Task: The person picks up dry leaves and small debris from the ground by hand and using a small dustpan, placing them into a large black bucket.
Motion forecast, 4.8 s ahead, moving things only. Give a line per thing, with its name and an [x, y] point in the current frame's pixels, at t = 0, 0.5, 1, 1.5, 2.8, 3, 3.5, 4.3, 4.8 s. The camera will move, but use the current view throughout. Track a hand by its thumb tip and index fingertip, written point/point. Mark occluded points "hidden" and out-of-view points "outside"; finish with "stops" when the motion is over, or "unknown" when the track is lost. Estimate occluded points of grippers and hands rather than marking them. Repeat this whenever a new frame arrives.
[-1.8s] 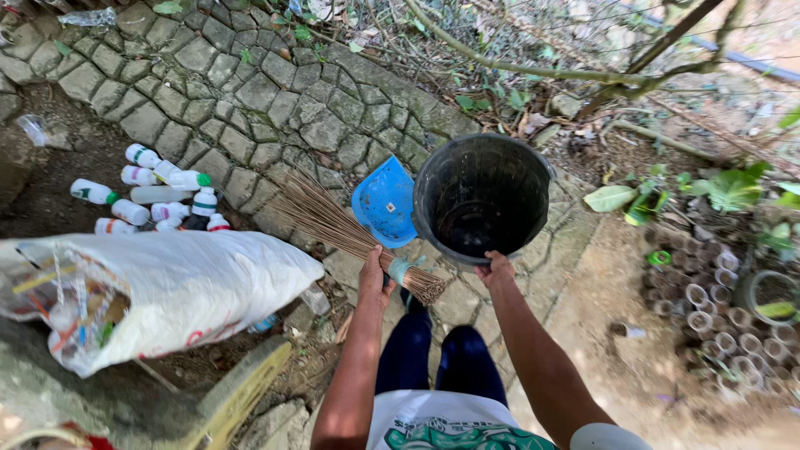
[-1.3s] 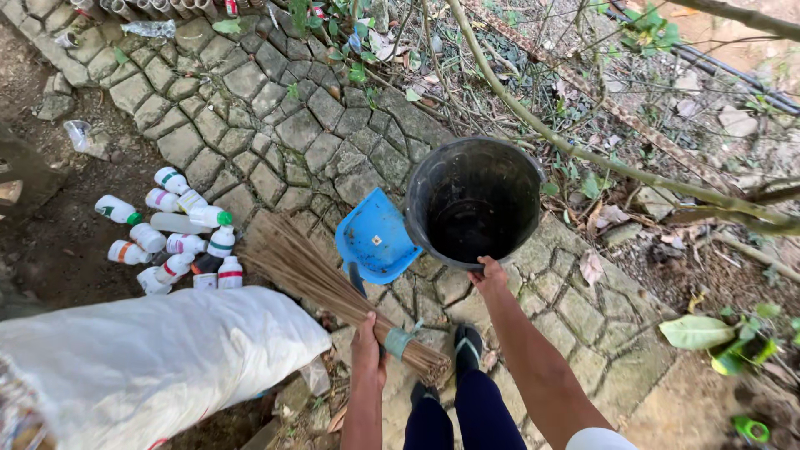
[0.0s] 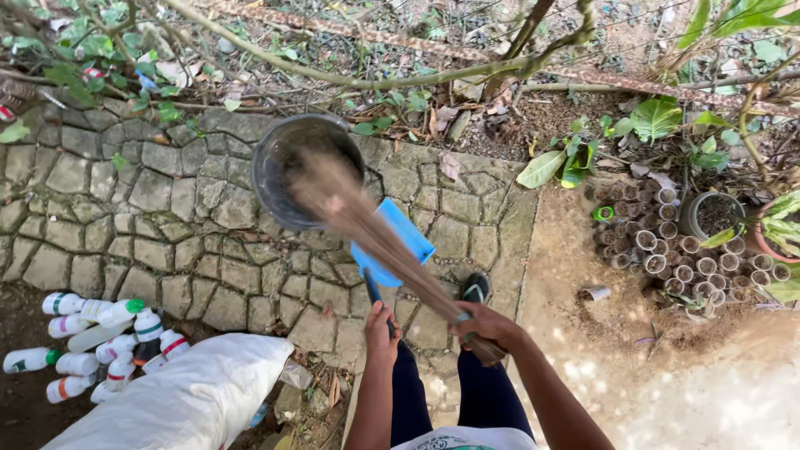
blue long-handled dustpan: [392, 245] [422, 154] [409, 119] [404, 98] [412, 88] [412, 98] [426, 101] [438, 124] [450, 102]
stick broom: [398, 256] [531, 182] [473, 148] [502, 110] [496, 101] [498, 117] [510, 143] [466, 125] [464, 120]
left hand: [382, 305]/[381, 298] [432, 192]/[425, 186] [402, 132]/[399, 134] [384, 112]/[383, 117] [408, 105]/[393, 109] [400, 112]/[387, 118] [404, 111]/[391, 116] [398, 96]/[389, 98] [404, 96]/[393, 99]
right hand: [455, 333]/[447, 313] [530, 233]/[532, 233] [458, 177]/[456, 185] [504, 160]/[507, 165] [520, 168]/[523, 161] [533, 187]/[537, 169] [544, 222]/[551, 196] [494, 180]/[499, 161] [491, 119]/[501, 99]

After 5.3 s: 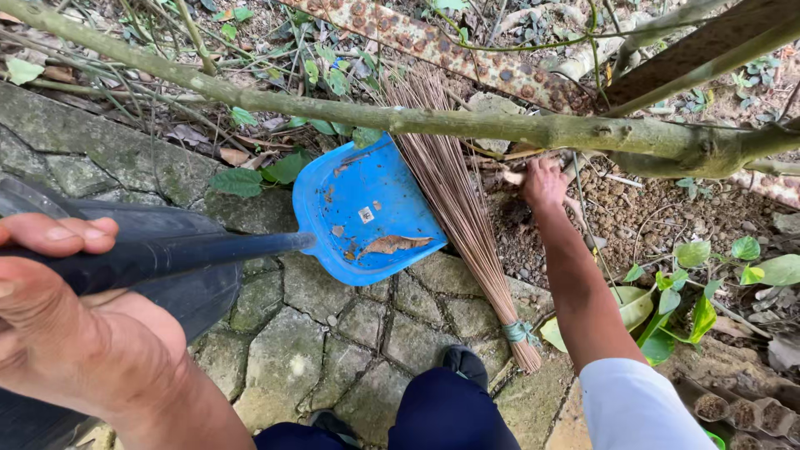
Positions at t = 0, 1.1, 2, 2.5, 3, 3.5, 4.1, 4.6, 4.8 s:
blue long-handled dustpan: [366, 210] [358, 228] hidden hidden hidden hidden hidden hidden hidden
long orange dry leaf: [515, 179] [506, 179] [296, 212] stops
grey-brown dry leaf: hidden hidden [498, 172] [515, 177] [302, 192] stops
right hand: [527, 184]/[535, 163] [513, 198]/[511, 206] [489, 181]/[500, 198] [512, 185]/[509, 184] [409, 192]/[404, 179] [423, 177]/[420, 169] [443, 159]/[444, 142] [446, 147]/[451, 134] [428, 128]/[428, 117]

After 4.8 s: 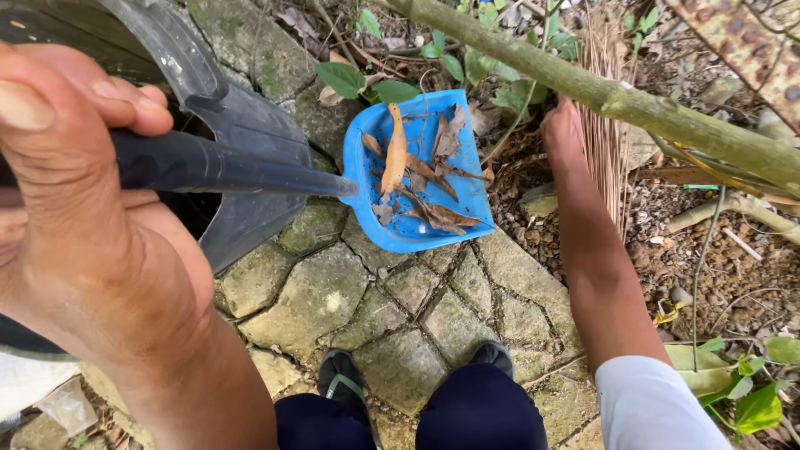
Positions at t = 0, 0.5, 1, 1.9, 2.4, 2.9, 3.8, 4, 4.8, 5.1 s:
blue long-handled dustpan: hidden hidden hidden [331, 247] [330, 288] [315, 284] [280, 306] [269, 331] outside outside
curled brown dry leaf: [450, 217] [450, 217] [450, 217] [450, 217] [450, 217] [450, 217] [450, 217] [450, 217] [450, 217] [484, 182]
right hand: [560, 109]/[564, 97] [543, 137]/[548, 133] [475, 113]/[482, 91] [502, 158]/[499, 152] [493, 162]/[492, 156] [481, 149]/[483, 136] [511, 95]/[508, 97] [520, 78]/[517, 85] [443, 106]/[448, 101] [475, 98]/[476, 91]

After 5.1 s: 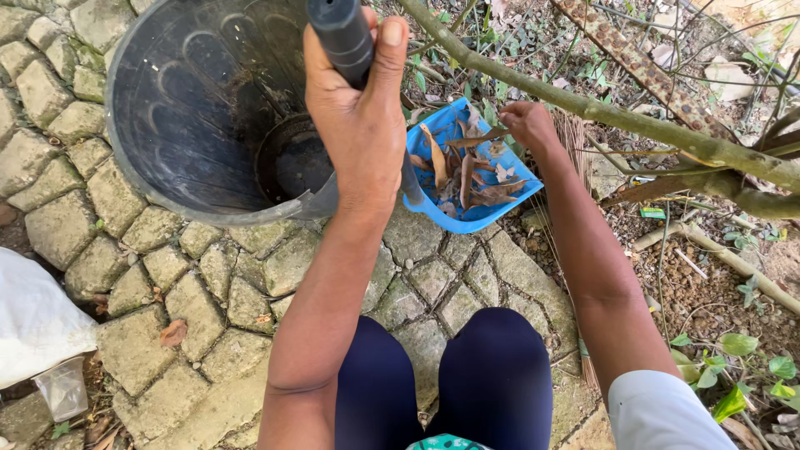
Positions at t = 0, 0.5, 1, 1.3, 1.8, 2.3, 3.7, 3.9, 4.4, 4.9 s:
large black bucket: [238, 106] [238, 106] [238, 106] [238, 106] [238, 106] [238, 106] [238, 106] [238, 106] [265, 111] [283, 70]
blue long-handled dustpan: [469, 169] [503, 134] hidden hidden hidden hidden hidden hidden hidden outside
long orange dry leaf: [436, 157] [451, 175] [434, 165] [237, 63] outside [273, 59] stops
curled brown dry leaf: [498, 194] [538, 217] [747, 152] hidden hidden hidden hidden hidden hidden hidden
left hand: [393, 34]/[378, 37] outside unknown
right hand: [502, 118]/[501, 116] [513, 121]/[514, 121] outside outside [377, 13]/[380, 19] outside [451, 9]/[445, 24] [407, 41]/[407, 47] [353, 95]/[367, 87] [390, 74]/[394, 66]

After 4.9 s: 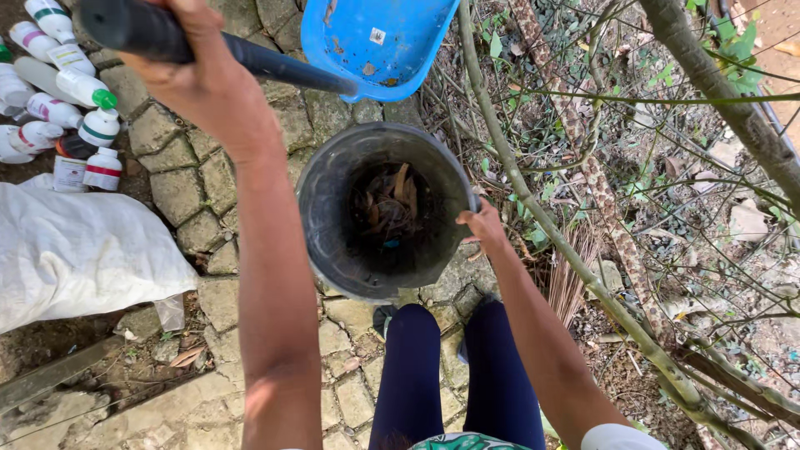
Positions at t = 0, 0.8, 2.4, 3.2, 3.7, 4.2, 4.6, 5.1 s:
large black bucket: [386, 211] [397, 146] [387, 160] stops
blue long-handled dustpan: [378, 37] [283, 119] hidden hidden hidden hidden hidden hidden
bunch of broad dry leaves: hidden hidden [467, 177] [473, 172] [402, 109] [404, 176] stops
left hand: [186, 2]/[173, 5] [211, 135]/[206, 130] [422, 199]/[414, 176] [363, 202]/[351, 191] [363, 199]/[353, 190] [355, 199]/[349, 189] [359, 198]/[350, 189] [364, 200]/[358, 192]
right hand: [460, 219]/[465, 201] [469, 188]/[477, 180] [454, 188]/[474, 175] [472, 186]/[470, 183] [443, 131]/[448, 122] [489, 239]/[491, 249] [489, 214]/[490, 217] [451, 186]/[459, 181]

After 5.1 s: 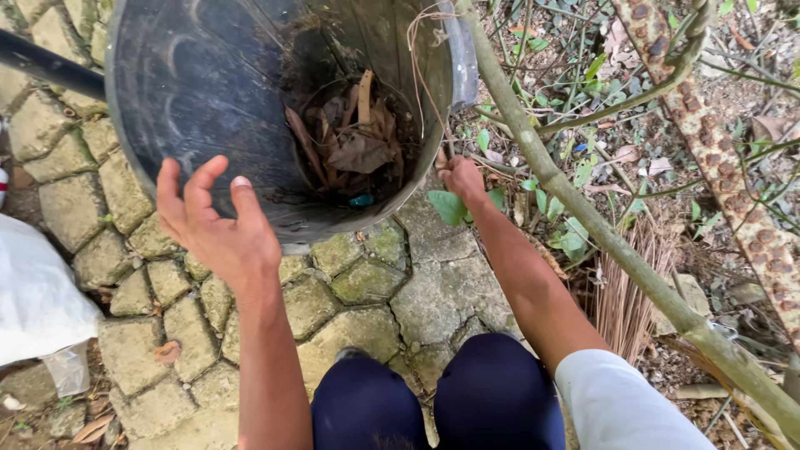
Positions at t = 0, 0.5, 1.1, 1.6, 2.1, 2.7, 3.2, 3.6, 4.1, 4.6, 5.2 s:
large black bucket: [288, 106] [288, 106] [288, 106] [288, 106] [288, 106] [288, 106] [282, 80] [308, 96] hidden hidden outside
left hand: [240, 184]/[223, 168] [237, 187]/[224, 170] [235, 189]/[224, 171] [238, 188]/[224, 169] [239, 183]/[226, 166] [244, 183]/[220, 164] [220, 194]/[144, 179] [214, 224]/[188, 199] outside outside outside
right hand: [441, 174]/[452, 166] [440, 173]/[432, 152] [536, 140]/[530, 141] [532, 137]/[529, 139] [472, 164]/[468, 166] [364, 24]/[366, 16] [420, 6]/outside [460, 70]/[460, 46] unknown

